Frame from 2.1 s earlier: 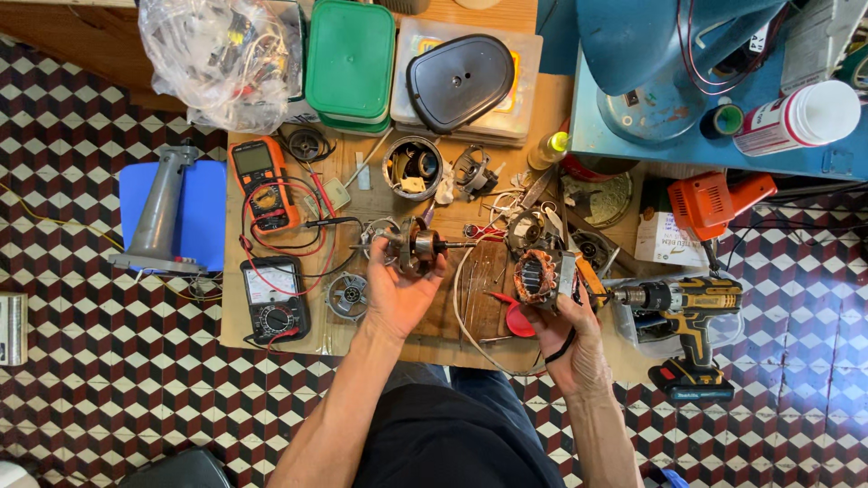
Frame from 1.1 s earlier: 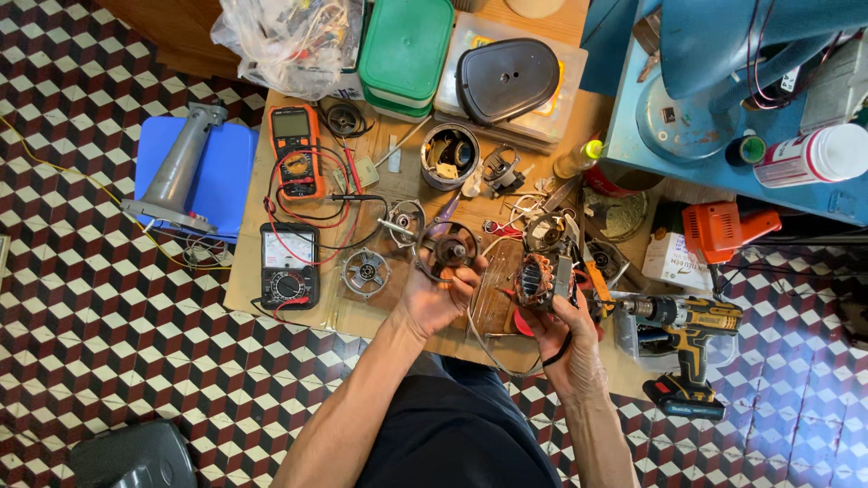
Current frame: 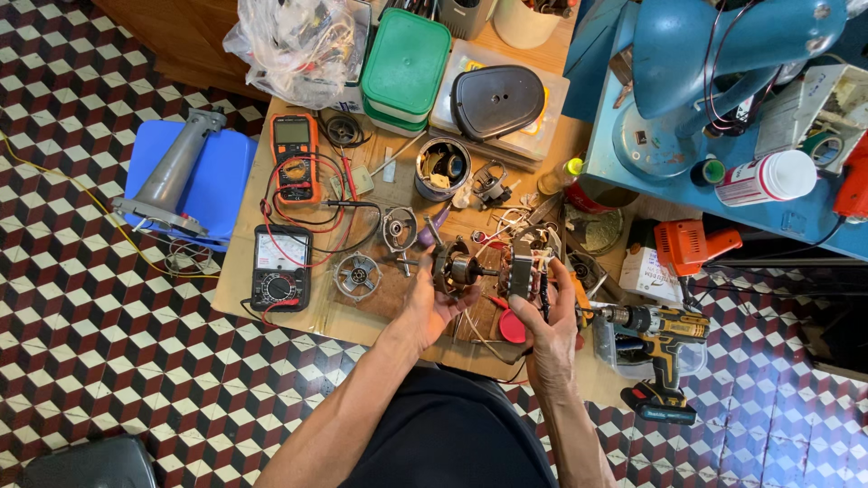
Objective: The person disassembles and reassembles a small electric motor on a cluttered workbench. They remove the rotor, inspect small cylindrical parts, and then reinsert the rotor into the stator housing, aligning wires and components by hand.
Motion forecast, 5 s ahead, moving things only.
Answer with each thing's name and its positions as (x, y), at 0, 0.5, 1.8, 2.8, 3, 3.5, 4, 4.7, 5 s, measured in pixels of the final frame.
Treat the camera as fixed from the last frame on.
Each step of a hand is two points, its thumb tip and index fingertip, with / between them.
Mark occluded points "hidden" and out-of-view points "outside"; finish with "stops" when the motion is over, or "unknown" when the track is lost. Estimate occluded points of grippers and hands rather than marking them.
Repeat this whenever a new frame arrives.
motor rotor with steel shaft: (458, 268) (464, 268) (469, 250) (486, 239) (488, 238) (482, 242) (453, 236) (474, 232) (455, 239)
motor stator with copper windings and wires: (526, 272) (503, 272) (493, 253) (482, 242) (481, 243) (476, 242) (479, 238) (465, 236) (451, 241)
left hand: (427, 253)/(462, 262) (442, 249)/(469, 259) (467, 223)/(466, 204) (441, 220)/(482, 214) (441, 217)/(481, 212) (436, 216)/(468, 218) (436, 215)/(464, 210) (420, 194)/(470, 197) (399, 204)/(458, 205)
right hand: (514, 303)/(553, 261) (490, 302)/(535, 257) (489, 281)/(518, 246) (460, 273)/(529, 220) (462, 276)/(532, 217) (467, 274)/(533, 217) (464, 270)/(523, 211) (443, 267)/(514, 209) (434, 296)/(510, 215)

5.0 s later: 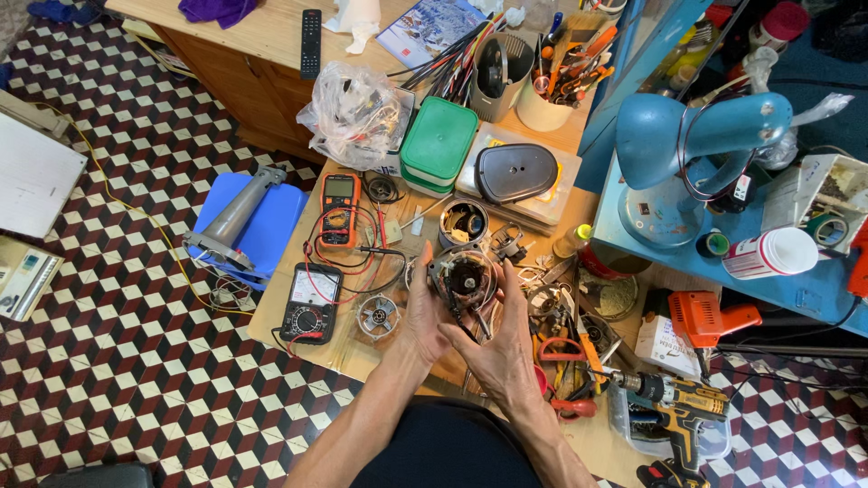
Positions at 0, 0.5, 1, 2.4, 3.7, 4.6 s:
motor rotor with steel shaft: (467, 281) (462, 292) (459, 299) (463, 291) (449, 307) (336, 259)
motor stator with copper windings and wires: (462, 282) (457, 292) (455, 299) (457, 294) (448, 307) (333, 264)
left hand: (421, 248)/(471, 255) (421, 255)/(471, 266) (424, 257)/(471, 277) (428, 259)/(465, 277) (429, 267)/(450, 273) (291, 244)/(334, 240)
right hand: (443, 329)/(514, 260) (485, 291)/(493, 272) (492, 261)/(491, 248) (496, 298)/(503, 277) (466, 312)/(470, 296) (456, 378)/(455, 381)

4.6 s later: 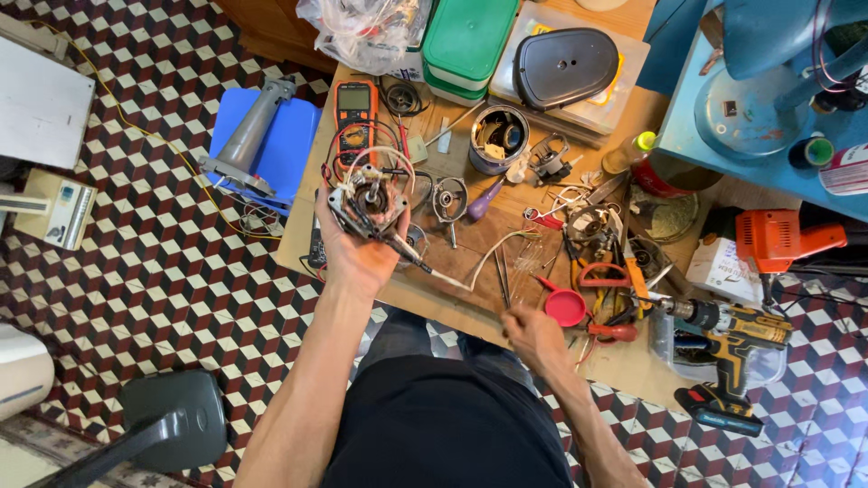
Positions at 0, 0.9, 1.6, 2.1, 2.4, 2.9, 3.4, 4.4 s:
motor rotor with steel shaft: (372, 198) (440, 163) (536, 181) (519, 171) (502, 169) (489, 184) (489, 200) (481, 208)
motor stator with copper windings and wires: (369, 203) (433, 162) (536, 180) (519, 171) (498, 169) (484, 184) (489, 204) (487, 216)
round silver spoked motor end cap: (412, 240) (526, 307) (560, 238) (543, 260) stops
small oil bottle with yellow-green cap: (628, 153) (628, 153) (628, 153) (628, 153) (633, 157) (605, 264) (542, 251) (535, 241)
left hand: (319, 183)/(368, 174) (409, 113)/(441, 137) (537, 127)/(549, 161) (510, 124)/(512, 150) (489, 121)/(492, 157) (475, 137)/(483, 164) (485, 154)/(486, 173) (494, 172)/(466, 186)
right hand: (505, 316)/(504, 316) (520, 316)/(543, 310) (557, 252)/(582, 224) (576, 227)/(598, 224) (602, 169)/(634, 167) (566, 286)/(584, 289) (511, 295)/(536, 272) (511, 277)/(519, 279)

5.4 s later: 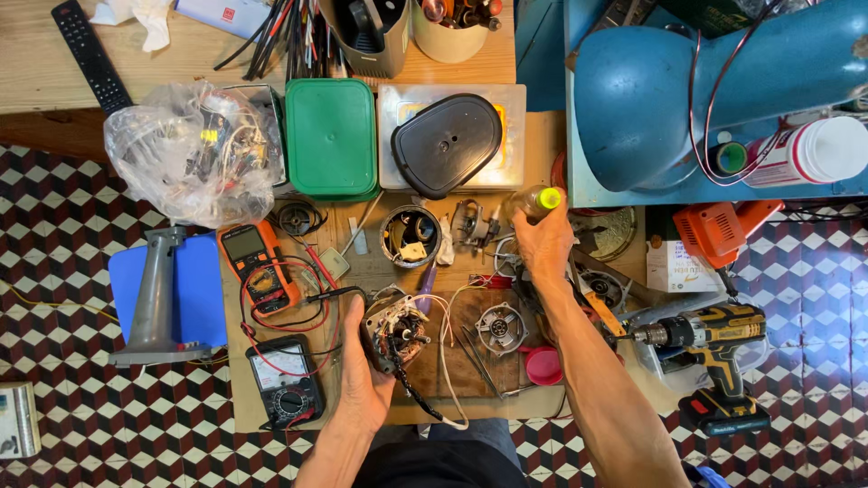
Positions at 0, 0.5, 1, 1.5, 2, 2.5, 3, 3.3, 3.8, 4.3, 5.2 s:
motor rotor with steel shaft: (400, 335) (402, 325) (406, 335) (411, 332) (416, 337) (443, 342) (441, 347) (441, 339) (383, 366) outside outside
motor stator with copper windings and wires: (395, 336) (397, 328) (401, 338) (406, 335) (410, 341) (438, 347) (444, 349) (439, 342) (377, 383) outside outside
round silver spoked motor end cap: (500, 328) (500, 328) (501, 312) (502, 310) (623, 385) (562, 364) (510, 352) (544, 366) (503, 378) (516, 397) outside
left hand: (354, 305)/(381, 303) (360, 295)/(395, 297) (366, 298)/(397, 302) (374, 296)/(402, 301) (374, 296)/(413, 303) (407, 301)/(435, 303) (419, 307)/(437, 295) (410, 296)/(433, 287) (300, 331)/(370, 308) (293, 458)/(394, 418) (306, 444)/(393, 422)
right hand: (516, 208)/(545, 189) (543, 344)/(544, 339) (518, 328)/(509, 325) (515, 331)/(514, 329) (683, 419)/(633, 368) (622, 357)/(553, 321) (508, 355)/(524, 308) (575, 364)/(552, 323) (536, 366)/(502, 355) (543, 382)/(507, 367) (673, 478)/(627, 452)

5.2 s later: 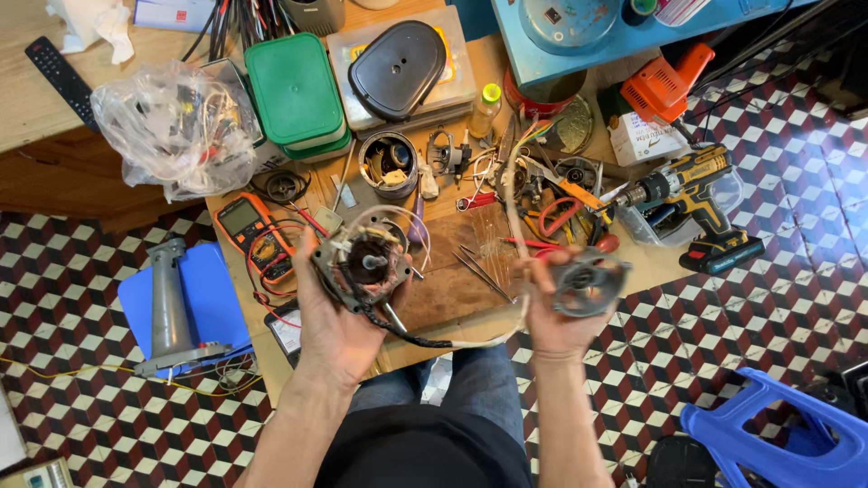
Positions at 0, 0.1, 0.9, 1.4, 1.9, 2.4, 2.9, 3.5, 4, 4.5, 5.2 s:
motor rotor with steel shaft: (369, 260) (379, 284) (418, 291) (430, 294) (440, 289) stops
motor stator with copper windings and wires: (364, 264) (376, 288) (427, 282) (436, 288) (447, 275) stops
round silver spoked motor end cap: (586, 285) (645, 287) (598, 242) (586, 226) (583, 233) (633, 178) (649, 154) (606, 166) (586, 172) (558, 189) (542, 184)
left hand: (299, 239)/(372, 236) (328, 256)/(378, 259) (399, 272)/(408, 270) (409, 279)/(413, 290) (508, 204)/(514, 220) (553, 159)/(542, 136) (626, 245)/(627, 229) (577, 218)/(573, 208) (546, 231)/(543, 220) (571, 203)/(565, 179) (530, 209)/(529, 211)
right hand: (624, 274)/(578, 256) (700, 279)/(633, 259) (629, 203)/(583, 214) (616, 182)/(563, 203) (612, 189)/(563, 204) (680, 145)/(624, 152) (690, 119)/(635, 118) (647, 136)/(592, 138) (617, 152)/(578, 153) (581, 165)/(553, 169) (567, 155)/(535, 165)

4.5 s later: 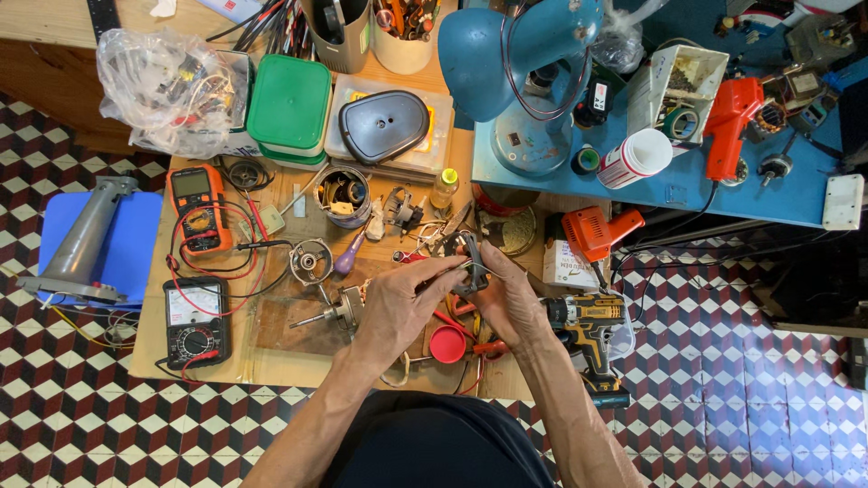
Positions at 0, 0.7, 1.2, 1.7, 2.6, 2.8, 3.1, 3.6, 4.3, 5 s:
round silver spoked motor end cap: (468, 263) (455, 253) (445, 256) (448, 254) (446, 255) (440, 264) (446, 262) (397, 264) (395, 313) (397, 308)
left hand: (458, 276)/(463, 254) (431, 270)/(435, 272) (433, 267)/(437, 278) (450, 268)/(457, 268) (431, 284)/(447, 267) (433, 290)/(447, 277) (437, 289)/(449, 281) (399, 275)/(405, 282) (392, 332)/(388, 332) (351, 297)/(333, 307)
right hand: (491, 249)/(472, 245) (481, 235)/(457, 235) (468, 236)/(446, 237) (480, 233)/(453, 238) (472, 238)/(453, 235) (467, 255)/(442, 252) (452, 258)/(449, 242) (520, 274)/(507, 292) (416, 326)/(436, 294) (379, 315)/(403, 301)

